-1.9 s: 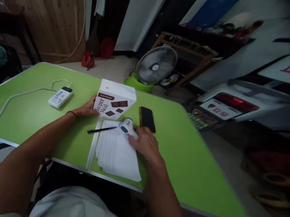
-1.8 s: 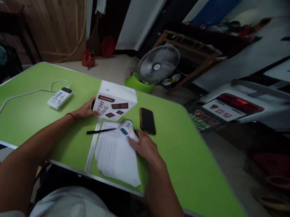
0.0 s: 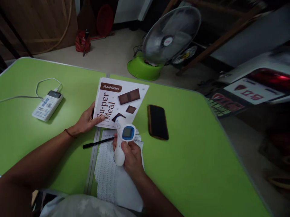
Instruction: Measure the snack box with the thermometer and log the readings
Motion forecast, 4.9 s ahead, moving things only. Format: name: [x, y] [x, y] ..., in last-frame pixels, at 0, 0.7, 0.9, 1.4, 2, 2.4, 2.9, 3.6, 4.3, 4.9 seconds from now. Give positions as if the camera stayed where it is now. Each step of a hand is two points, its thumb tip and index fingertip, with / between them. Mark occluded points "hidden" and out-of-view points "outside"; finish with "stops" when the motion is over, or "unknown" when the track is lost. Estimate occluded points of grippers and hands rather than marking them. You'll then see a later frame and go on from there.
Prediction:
white and blue infrared thermometer: [123, 137] [122, 138] [122, 138] [122, 138] [119, 138] [119, 138] [119, 139] [120, 139] [134, 138] [144, 137]
black pen: [98, 142] [98, 142] [98, 142] [98, 142] [98, 142] [98, 142] [98, 142] [98, 142] [98, 142] [102, 148]
left hand: [106, 118]/[105, 107] [106, 118]/[105, 106] [106, 119]/[104, 107] [107, 122]/[103, 105] [107, 122]/[103, 105] [107, 122]/[103, 105] [106, 122]/[103, 105] [107, 125]/[102, 103] [103, 117]/[94, 95] [106, 122]/[98, 114]
right hand: [120, 141]/[114, 140] [119, 142]/[114, 142] [119, 141]/[115, 141] [119, 142]/[114, 140] [114, 144]/[112, 138] [113, 144]/[111, 139] [113, 145]/[111, 142] [113, 145]/[112, 143] [135, 145]/[136, 138] [117, 147]/[113, 145]

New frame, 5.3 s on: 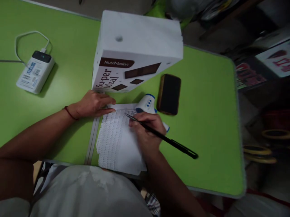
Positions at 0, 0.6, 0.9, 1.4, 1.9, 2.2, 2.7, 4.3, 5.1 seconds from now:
black pen: [162, 136] [116, 132] [116, 132] [116, 132] [116, 132] [116, 132] [116, 132] hidden [146, 133]
left hand: [116, 111]/[113, 105] [109, 102]/[107, 101] [108, 102]/[107, 101] [107, 102]/[107, 97] [107, 102]/[107, 98] [107, 102]/[107, 98] [107, 102]/[107, 98] [109, 110]/[110, 100] [110, 111]/[110, 101]
right hand: [134, 119]/[138, 120] [154, 94]/[176, 93] unknown

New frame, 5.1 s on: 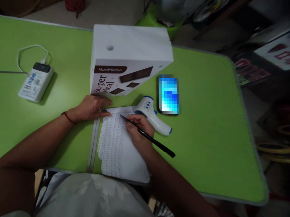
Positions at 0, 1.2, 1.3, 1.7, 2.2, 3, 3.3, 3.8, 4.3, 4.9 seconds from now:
right hand: [126, 123]/[126, 120] [123, 123]/[122, 125] [124, 123]/[123, 124] [124, 123]/[123, 125] [126, 123]/[125, 126] [124, 124]/[123, 126] [123, 124]/[123, 126] [124, 124]/[123, 127] stops

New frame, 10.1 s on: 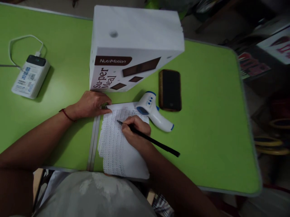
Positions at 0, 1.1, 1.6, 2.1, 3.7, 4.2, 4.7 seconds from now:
white Super Meal snack box: [133, 46] [133, 46] [133, 46] [133, 46] [125, 57] [128, 78] [129, 78]
white and blue infrared thermometer: [153, 110] [153, 110] [153, 110] [153, 110] [145, 105] [170, 121] [146, 103]
black pen: [148, 138] [148, 138] [148, 138] [149, 138] [113, 138] stops
left hand: [111, 111]/[108, 106] [111, 112]/[108, 106] [110, 111]/[108, 106] [110, 112]/[108, 106] [105, 90]/[89, 55] [108, 97]/[99, 77] [109, 98]/[102, 75]
right hand: [125, 125]/[126, 128] [124, 125]/[124, 130] [124, 126]/[125, 130] [125, 126]/[126, 130] [142, 114]/[150, 103] [141, 130]/[138, 121] [126, 113]/[123, 115]

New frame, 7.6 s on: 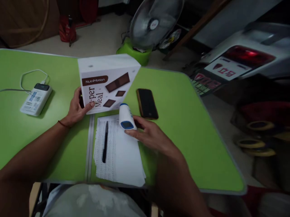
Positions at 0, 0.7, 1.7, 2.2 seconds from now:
white Super Meal snack box: [108, 83] [114, 78] stops
white and blue infrared thermometer: [126, 119] [136, 124] stops
black pen: [106, 142] [106, 142] [136, 142] [132, 138]
left hand: [95, 104]/[87, 88] [92, 102]/[81, 88] [102, 123]/[101, 120] [102, 122]/[100, 120]
right hand: [123, 130]/[123, 120] [120, 135]/[109, 129] [116, 133]/[116, 133] [116, 132]/[115, 132]

